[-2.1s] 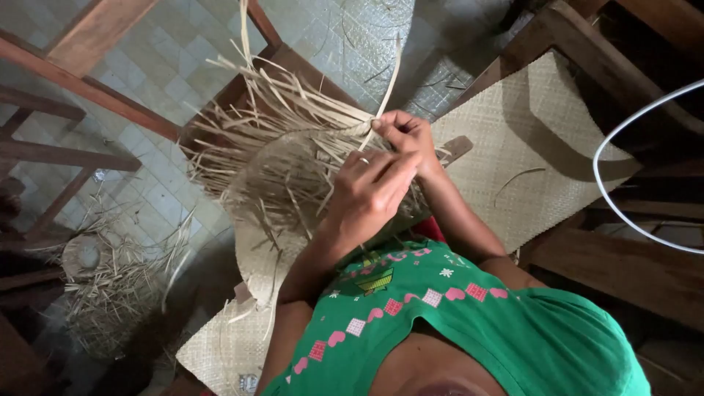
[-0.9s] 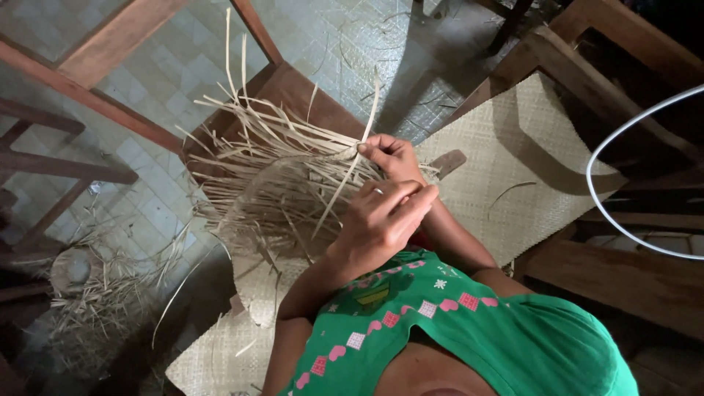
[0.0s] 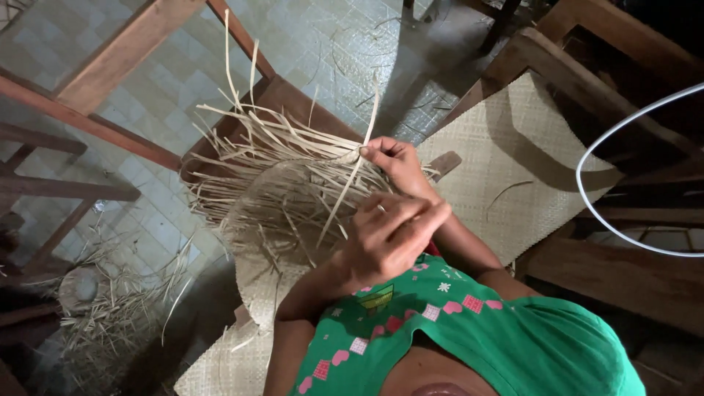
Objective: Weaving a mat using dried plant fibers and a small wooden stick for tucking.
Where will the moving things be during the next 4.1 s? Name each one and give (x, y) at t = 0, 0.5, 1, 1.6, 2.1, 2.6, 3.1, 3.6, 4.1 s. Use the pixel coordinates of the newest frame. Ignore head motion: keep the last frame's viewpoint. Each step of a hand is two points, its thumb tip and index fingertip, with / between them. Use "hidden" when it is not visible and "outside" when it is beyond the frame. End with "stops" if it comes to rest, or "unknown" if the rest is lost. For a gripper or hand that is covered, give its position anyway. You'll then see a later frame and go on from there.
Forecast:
unfinished woven straw piece with loose fibers: (293, 198) (289, 194) (301, 186) (296, 190) (257, 185) (292, 189) (294, 186) (301, 184) (299, 182)
metal tucking needle with wooden handle: hidden hidden hidden hidden hidden hidden hidden (464, 64) (468, 94)
left hand: (436, 221)/(452, 203) (446, 202)/(462, 177) (434, 211)/(446, 171) (431, 175)/(420, 142) (344, 110)/(296, 67) (395, 176)/(409, 166) (428, 79)/(435, 62) (424, 65)/(466, 14) (466, 94)/(465, 99)
right hand: (359, 151)/(362, 150) (360, 150)/(359, 148) (372, 148)/(372, 148) (370, 154)/(370, 154) (368, 151)/(368, 148) (367, 154)/(369, 153) (372, 154)/(370, 156) (380, 153)/(377, 152) (384, 149)/(380, 144)

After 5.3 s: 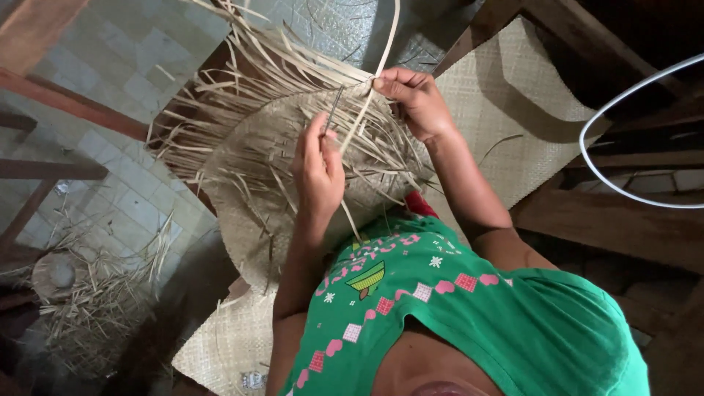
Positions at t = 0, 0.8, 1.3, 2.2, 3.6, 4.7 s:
unfinished woven straw piece with loose fibers: (280, 150) (287, 155) (287, 154) (285, 162) (282, 164) (303, 177)
metal tucking needle with wooden handle: (327, 125) (350, 125) (354, 133) (348, 128) (346, 124) (290, 127)
left hand: (326, 137)/(323, 115) (347, 148)/(352, 126) (347, 155)/(358, 136) (335, 152)/(342, 132) (342, 138)/(345, 125) (328, 120)/(331, 118)
right hand: (376, 85)/(376, 82) (380, 91)/(382, 84) (378, 96)/(376, 91) (362, 105)/(361, 101) (367, 98)/(363, 94) (359, 92)/(358, 91)

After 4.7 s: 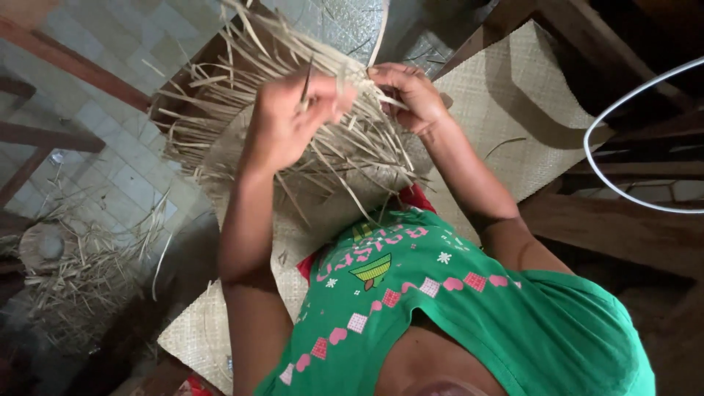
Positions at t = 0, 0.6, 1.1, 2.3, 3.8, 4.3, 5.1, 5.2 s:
unfinished woven straw piece with loose fibers: (308, 160) (303, 154) (304, 154) (297, 152) (268, 140) (271, 145) (273, 145) (286, 142)
metal tucking needle with wooden handle: (303, 101) (342, 58) (351, 60) (350, 63) (335, 97) (337, 105) (346, 107) (337, 130)
left hand: (341, 97)/(345, 95) (357, 65)/(350, 63) (357, 69)/(354, 59) (351, 75)/(348, 77) (332, 106)/(333, 99) (332, 115)/(333, 106) (346, 117)/(343, 114) (347, 167)/(351, 155)
right hand: (371, 77)/(370, 76) (364, 83)/(368, 88) (362, 82)/(370, 86) (356, 86)/(358, 88) (367, 73)/(366, 76) (364, 78)/(364, 77) (362, 86)/(358, 86) (365, 82)/(364, 82)

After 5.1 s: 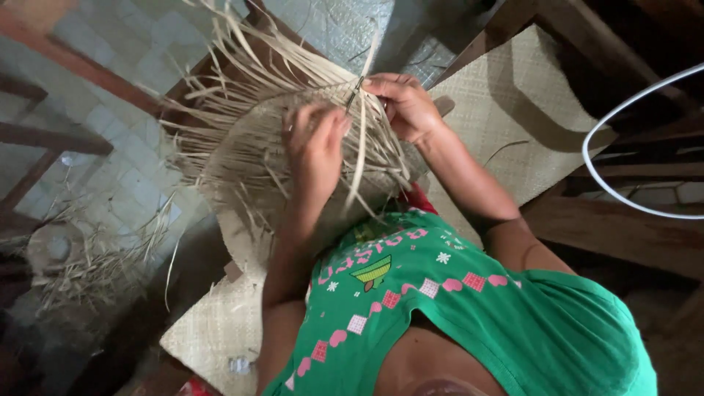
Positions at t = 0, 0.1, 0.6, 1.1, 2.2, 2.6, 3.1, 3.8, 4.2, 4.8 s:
unfinished woven straw piece with loose fibers: (275, 145) (288, 141) (296, 162) (294, 147) (293, 146) (292, 146) (291, 148) (292, 148) (278, 139) (278, 146)
metal tucking needle with wooden handle: (348, 108) (339, 130) (339, 130) (339, 130) (339, 130) (339, 130) (339, 130) (339, 130) (346, 120) (340, 112)
left hand: (347, 116)/(343, 114) (348, 166)/(352, 155) (363, 85)/(339, 111) (349, 27)/(351, 36) (358, 71)/(360, 66) (354, 81)/(357, 74) (355, 83)/(356, 85) (357, 81)/(347, 86) (349, 127)/(335, 107) (321, 139)/(335, 119)
right hand: (363, 87)/(359, 87) (366, 83)/(365, 83) (363, 89)/(358, 88) (359, 90)/(353, 86) (359, 93)/(354, 84) (358, 95)/(351, 85) (359, 96)/(353, 85) (360, 93)/(352, 82) (371, 84)/(368, 76) (364, 91)/(361, 84)

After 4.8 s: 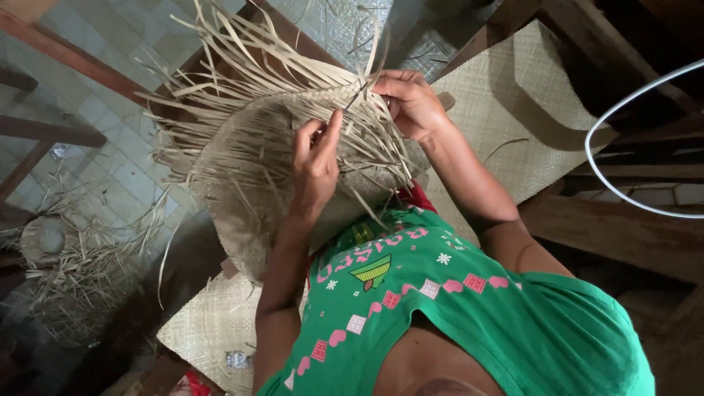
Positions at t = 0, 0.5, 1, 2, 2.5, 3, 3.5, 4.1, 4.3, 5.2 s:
unfinished woven straw piece with loose fibers: (280, 143) (280, 149) (284, 137) (284, 134) (286, 134) (288, 134) (288, 134) (265, 149) stops
metal tucking needle with wooden handle: (344, 109) (335, 121) (326, 134) (315, 145) (311, 146) (297, 156) (302, 156) (319, 106) (318, 105) (319, 113)
left hand: (325, 137)/(340, 117) (322, 149)/(329, 129) (314, 164)/(322, 145) (306, 162)/(310, 146) (306, 162)/(309, 149) (291, 168)/(296, 152) (297, 161)/(299, 157) (345, 100)/(327, 90) (333, 96)/(333, 92) (338, 102)/(328, 96)
right hand: (369, 88)/(367, 80) (360, 92)/(359, 85) (370, 73)/(369, 68) (371, 72)/(369, 68) (371, 72)/(370, 69) (374, 70)/(374, 68) (370, 70)/(368, 69) (348, 87)/(346, 87) (351, 84)/(349, 83) (355, 79)/(354, 81)

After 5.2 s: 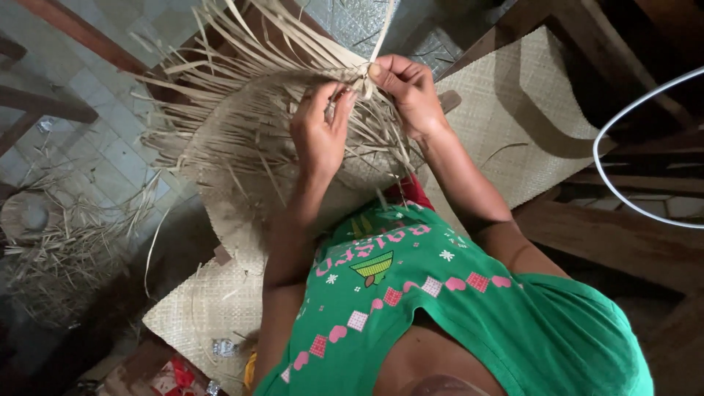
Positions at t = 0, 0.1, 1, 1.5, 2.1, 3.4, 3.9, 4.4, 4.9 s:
metal tucking needle with wooden handle: (330, 103) (330, 101) (333, 98) (350, 90) (355, 71) (345, 112) (359, 117) (343, 109) (360, 108)
left hand: (351, 93)/(342, 87) (348, 91)/(348, 89) (350, 88)/(342, 80) (365, 81)/(359, 69) (362, 72)/(359, 64) (364, 79)/(351, 71) (354, 86)/(354, 85) (354, 83)/(351, 74) (355, 83)/(367, 79)

